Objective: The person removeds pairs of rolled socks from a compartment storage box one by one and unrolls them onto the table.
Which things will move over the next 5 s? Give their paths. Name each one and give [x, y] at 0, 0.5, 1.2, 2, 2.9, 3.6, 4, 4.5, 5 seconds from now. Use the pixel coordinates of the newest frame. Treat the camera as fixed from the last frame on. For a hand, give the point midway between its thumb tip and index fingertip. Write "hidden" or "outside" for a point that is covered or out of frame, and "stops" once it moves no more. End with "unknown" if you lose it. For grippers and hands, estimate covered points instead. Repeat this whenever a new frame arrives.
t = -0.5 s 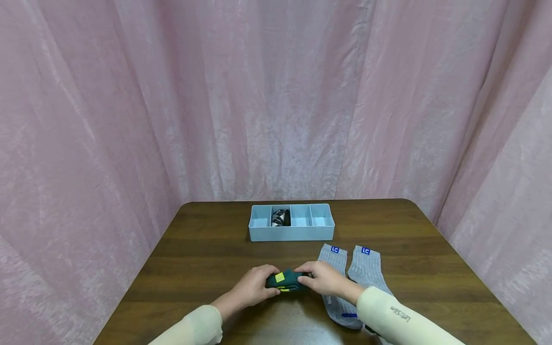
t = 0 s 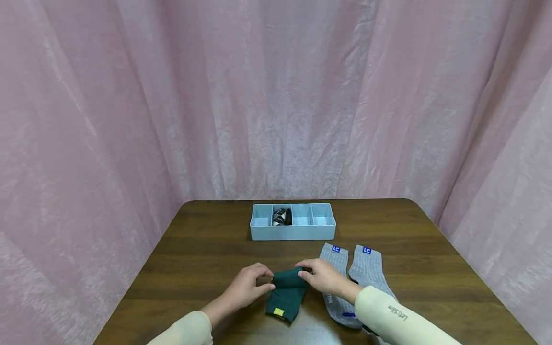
left hand: [272, 281] [275, 293] [277, 300] [277, 302] [277, 301] [277, 302] [276, 303] [276, 303] [272, 304]
right hand: [294, 269] [294, 263] [291, 269] [290, 265] [289, 266] [288, 261] [288, 255] stops

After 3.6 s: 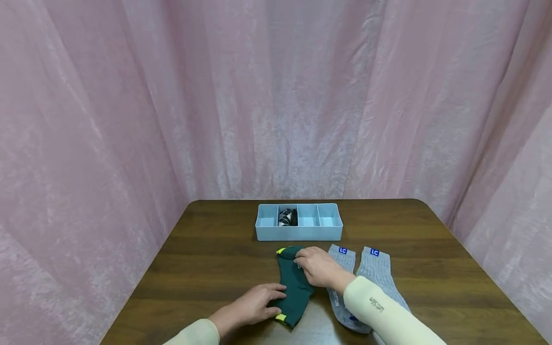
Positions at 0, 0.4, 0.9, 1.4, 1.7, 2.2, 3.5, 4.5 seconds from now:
dark green sock with yellow marks: [295, 287] [296, 285] [295, 285] [291, 284] [284, 284] [276, 282] [276, 281] [267, 277]
left hand: [282, 304] [282, 305] [281, 305] [277, 306] [266, 302] [249, 290] [250, 286] [239, 268]
right hand: [294, 262] [293, 257] [291, 255] [294, 256] [299, 261] [301, 267] [299, 272] [295, 287]

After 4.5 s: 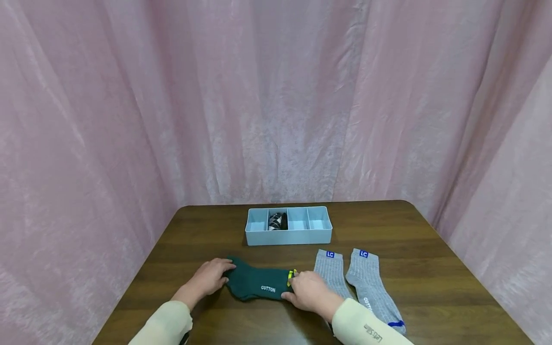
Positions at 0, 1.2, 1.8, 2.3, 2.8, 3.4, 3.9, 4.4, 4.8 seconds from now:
dark green sock with yellow marks: [257, 282] [267, 286] [271, 287] [276, 288] [285, 288] [288, 289] [288, 290] [293, 293] [293, 293]
left hand: [229, 273] [255, 275] [265, 282] [271, 283] [281, 283] [270, 270] [266, 273] [272, 278] [273, 275]
right hand: [285, 291] [281, 314] [277, 308] [279, 314] [289, 315] [305, 283] [299, 285] [303, 285] [304, 285]

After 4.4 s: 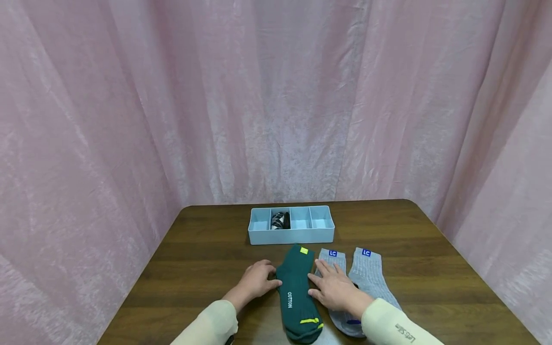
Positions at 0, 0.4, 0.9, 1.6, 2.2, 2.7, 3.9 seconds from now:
dark green sock with yellow marks: [296, 291] [296, 291] [295, 291] [288, 287] [285, 285] [271, 286] [268, 291]
dark green sock with yellow marks: hidden hidden hidden [308, 304] [306, 294] [298, 296] [298, 293]
left hand: [275, 277] [276, 274] [275, 275] [265, 271] [268, 268] [253, 272] [272, 301]
right hand: [305, 283] [307, 283] [307, 285] [307, 282] [300, 291] stops

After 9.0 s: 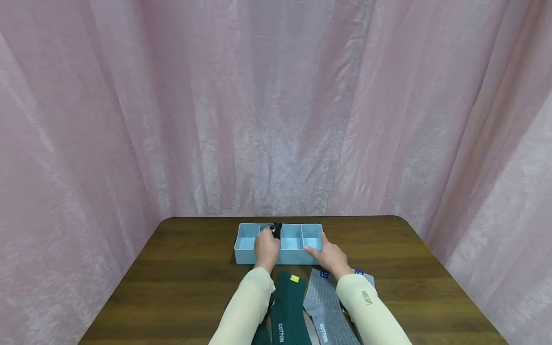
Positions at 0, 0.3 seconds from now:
left hand: [271, 234] [267, 224]

